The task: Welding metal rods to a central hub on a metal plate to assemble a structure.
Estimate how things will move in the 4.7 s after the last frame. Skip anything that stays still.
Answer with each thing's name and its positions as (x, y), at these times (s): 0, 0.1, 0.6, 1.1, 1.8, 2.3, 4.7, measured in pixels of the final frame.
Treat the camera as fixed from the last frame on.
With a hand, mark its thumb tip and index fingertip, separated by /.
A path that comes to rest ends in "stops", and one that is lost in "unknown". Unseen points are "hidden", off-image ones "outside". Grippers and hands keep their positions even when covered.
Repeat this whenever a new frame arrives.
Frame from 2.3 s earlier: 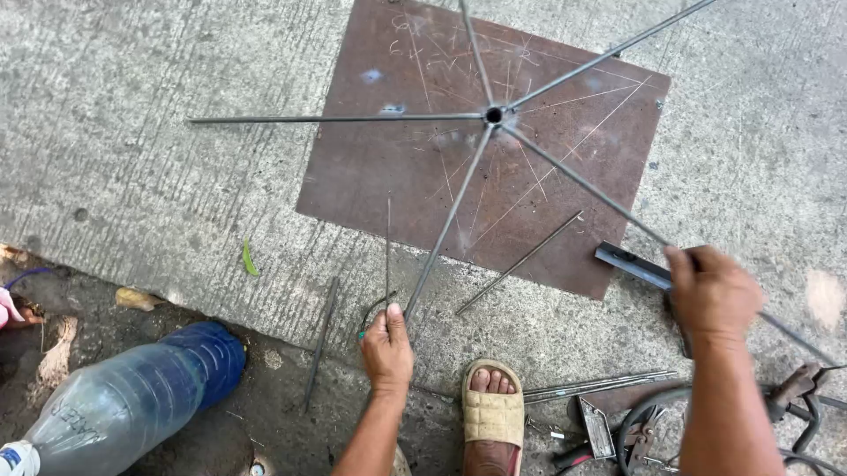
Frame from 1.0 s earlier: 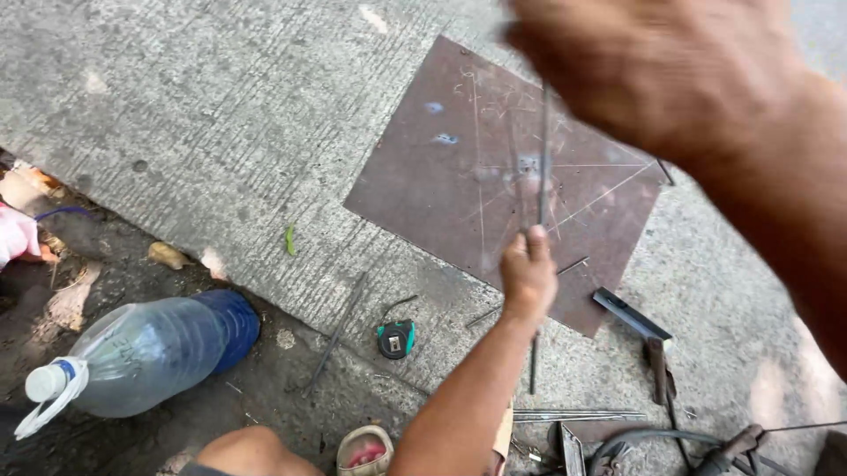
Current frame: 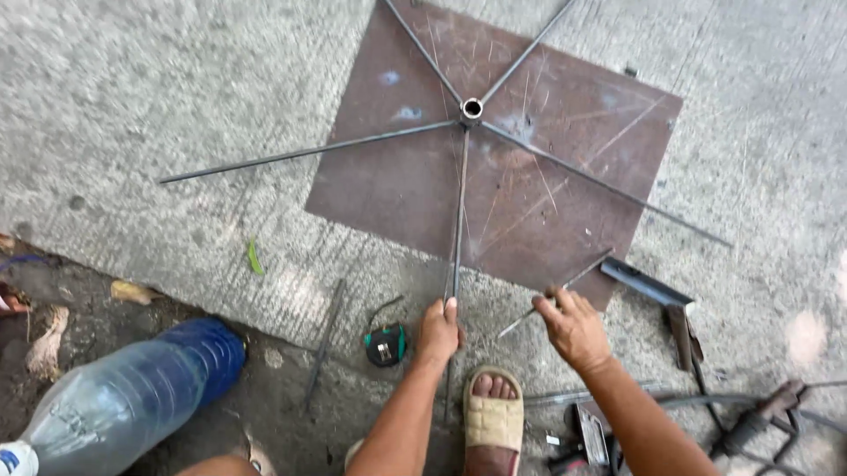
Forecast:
five-spoke metal frame with central hub: (471, 112) (490, 150) (490, 150) (490, 150) (501, 203) (473, 136) (464, 119)
thin short metal rod: (449, 275) (451, 286) (377, 275) (372, 258) stops
thin short metal rod: (556, 294) (563, 304) (621, 341) stops
left hand: (451, 309)/(453, 323) (455, 311)/(449, 318) (389, 298)/(376, 302) (416, 291)/(405, 290) (448, 337)/(426, 330) (451, 324)/(422, 319) (448, 285)/(447, 291)
right hand: (544, 312)/(538, 309) (550, 320)/(543, 316) (558, 465)/(564, 463) outside outside outside unknown

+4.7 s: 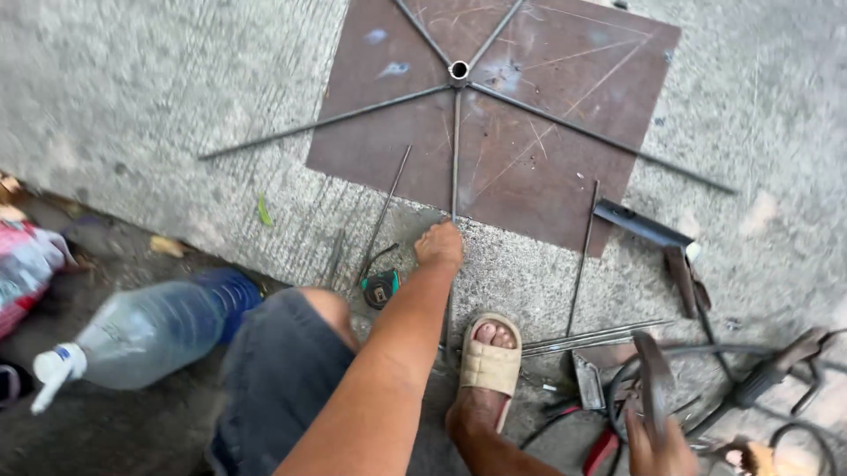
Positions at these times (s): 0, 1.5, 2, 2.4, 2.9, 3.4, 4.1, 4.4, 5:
five-spoke metal frame with central hub: (458, 74) (440, 73) (442, 74) (439, 70) (440, 64) (445, 61) (425, 48) stops
thin short metal rod: (381, 221) (381, 221) (381, 221) (381, 221) (381, 221) (381, 221) (381, 221) (377, 209) (359, 197)
thin short metal rod: (582, 259) (582, 259) (582, 259) (582, 259) (582, 259) (582, 259) (582, 259) (582, 259) (561, 269)
hammer with metal handle: hidden (533, 116) (519, 118) (500, 106) (495, 104) (503, 111) (517, 256) (527, 326) (522, 325)
left hand: (452, 237)/(451, 243) (459, 248)/(453, 256) (461, 251)/(454, 257) (463, 255)/(457, 260) (463, 256)/(455, 259) (465, 259)/(456, 262) (450, 253)/(442, 258) (360, 225)/(352, 219) (349, 223)/(347, 224)

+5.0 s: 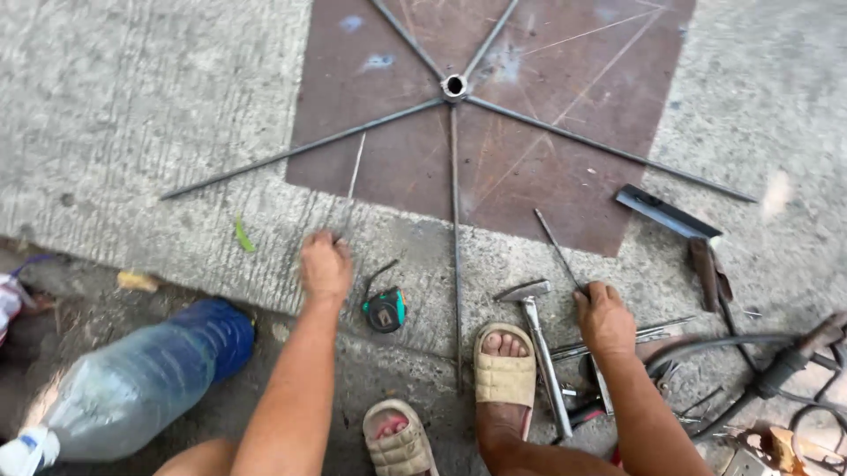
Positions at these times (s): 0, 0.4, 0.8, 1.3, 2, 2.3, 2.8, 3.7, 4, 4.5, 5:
thin short metal rod: (348, 205) (368, 193) (384, 199) (393, 201) (374, 186) (384, 172) (379, 176) (374, 191) (376, 193) (374, 191) (390, 199)
thin short metal rod: (574, 280) (559, 271) (558, 260) (563, 223) (544, 218) (535, 165) (522, 166) (533, 187) (536, 185) (532, 176) (549, 188)
left hand: (339, 243)/(337, 243) (392, 207)/(392, 210) (401, 213)/(401, 215) (414, 223)/(411, 221) (398, 193)/(394, 197) (408, 189)/(402, 193) (413, 183)/(382, 188) (397, 198)/(385, 203) (398, 202)/(392, 208) (395, 200)/(389, 205) (407, 209)/(398, 214)
right hand: (574, 296)/(590, 296) (573, 286)/(587, 287) (574, 285)/(582, 281) (572, 239)/(565, 243) (544, 228)/(545, 232) (521, 180)/(528, 190) (508, 179)/(514, 194) (524, 186)/(530, 199) (527, 191)/(528, 201) (524, 181)/(522, 190) (531, 199)/(530, 212)

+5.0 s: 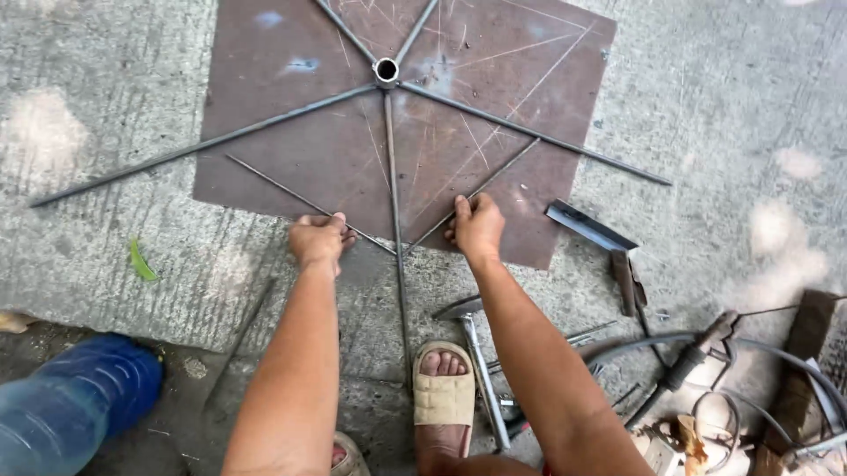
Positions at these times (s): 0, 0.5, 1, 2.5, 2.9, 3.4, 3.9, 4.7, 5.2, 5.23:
thin short metal rod: (314, 206) (295, 205) (278, 200) (333, 254) (352, 263) (366, 271) (298, 207) (294, 201) (273, 180) (271, 177)
thin short metal rod: (474, 193) (465, 174) (430, 166) (486, 217) (491, 205) (474, 209) (485, 240) (489, 247) (476, 229) (475, 228)
left hand: (335, 215)/(326, 221) (324, 210)/(316, 215) (310, 211)/(306, 217) (353, 281)/(349, 269) (364, 298)/(359, 287) (376, 293)/(370, 283) (319, 217)/(315, 218) (314, 207)/(305, 215) (295, 193)/(293, 203) (294, 192)/(293, 201)
right hand: (459, 200)/(459, 212) (444, 188)/(447, 199) (419, 177)/(428, 186) (452, 234)/(453, 229) (476, 228)/(479, 230) (461, 238)/(470, 237) (485, 261)/(495, 259) (486, 269)/(498, 270) (477, 260)/(489, 257) (476, 259)/(488, 256)

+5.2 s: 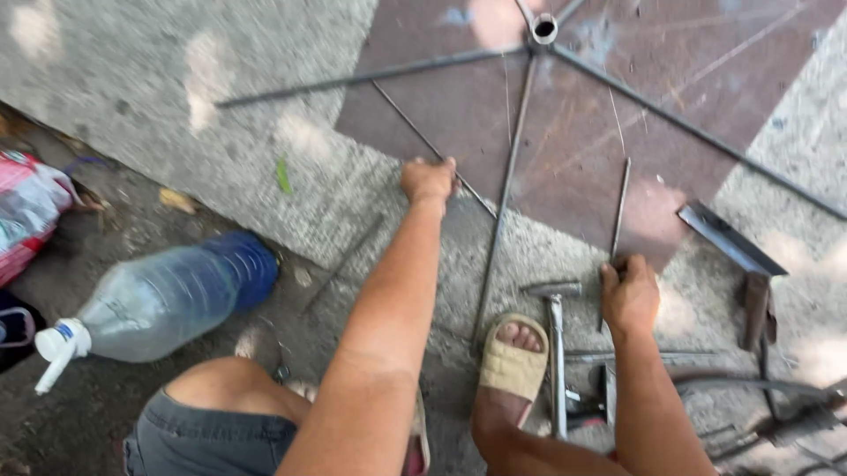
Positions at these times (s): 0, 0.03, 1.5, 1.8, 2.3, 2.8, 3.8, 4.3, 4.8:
five-spoke metal frame with central hub: (543, 32) (543, 32) (571, 29) (570, 40) (554, 50) stops
thin short metal rod: (434, 149) (434, 146) (330, 90) (341, 82) (372, 188) (321, 165) (505, 219) (510, 222) (463, 225)
thin short metal rod: (614, 245) (613, 243) (623, 265) stops
left hand: (449, 165)/(444, 174) (449, 164)/(444, 172) (343, 98)/(333, 107) (349, 98)/(335, 89) (359, 206)/(360, 202) (327, 140)/(324, 134) (446, 265)/(439, 264) (460, 275)/(455, 273) (484, 239)/(478, 237)
right hand: (607, 276)/(621, 277) (606, 274)/(621, 275) (503, 313)/(510, 320) (496, 312)/(507, 320) (519, 414)/(523, 406) (553, 387)/(569, 371) (543, 284)/(552, 280) (556, 280)/(557, 279) (517, 281)/(519, 273)

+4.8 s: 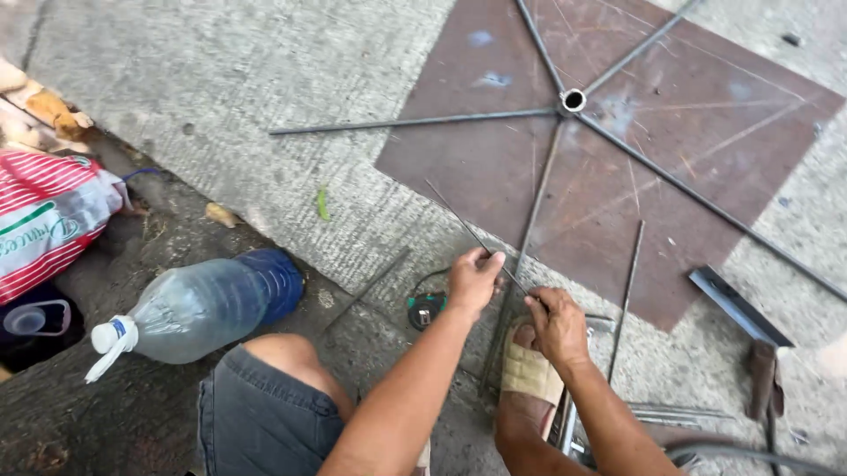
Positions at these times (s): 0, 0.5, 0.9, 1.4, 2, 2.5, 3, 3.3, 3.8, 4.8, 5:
thin short metal rod: (482, 243) (470, 196) (469, 191) (473, 195) (462, 184) (465, 187) (458, 181) (467, 182) (469, 181) (462, 189) (461, 190)
thin short metal rod: (626, 301) (626, 301) (626, 301) (627, 297) (622, 283) (626, 290) (625, 284) (619, 252) (608, 197) (604, 204) (602, 204)
left hand: (500, 257)/(495, 256) (481, 207)/(477, 213) (481, 200)/(473, 203) (481, 200)/(474, 203) (476, 192)/(468, 198) (475, 194)/(470, 198) (469, 187)/(462, 191) (475, 189)/(467, 193) (482, 188)/(474, 192) (474, 197)/(466, 201) (472, 198)/(464, 201)
right hand: (529, 297)/(531, 291) (540, 327)/(546, 320) (561, 323)/(567, 320) (618, 328)/(627, 334) (612, 321)/(621, 326) (616, 324)/(624, 327) (609, 316)/(619, 323) (614, 252)/(617, 255) (579, 216)/(584, 218) (573, 225)/(578, 228) (569, 224)/(575, 227)

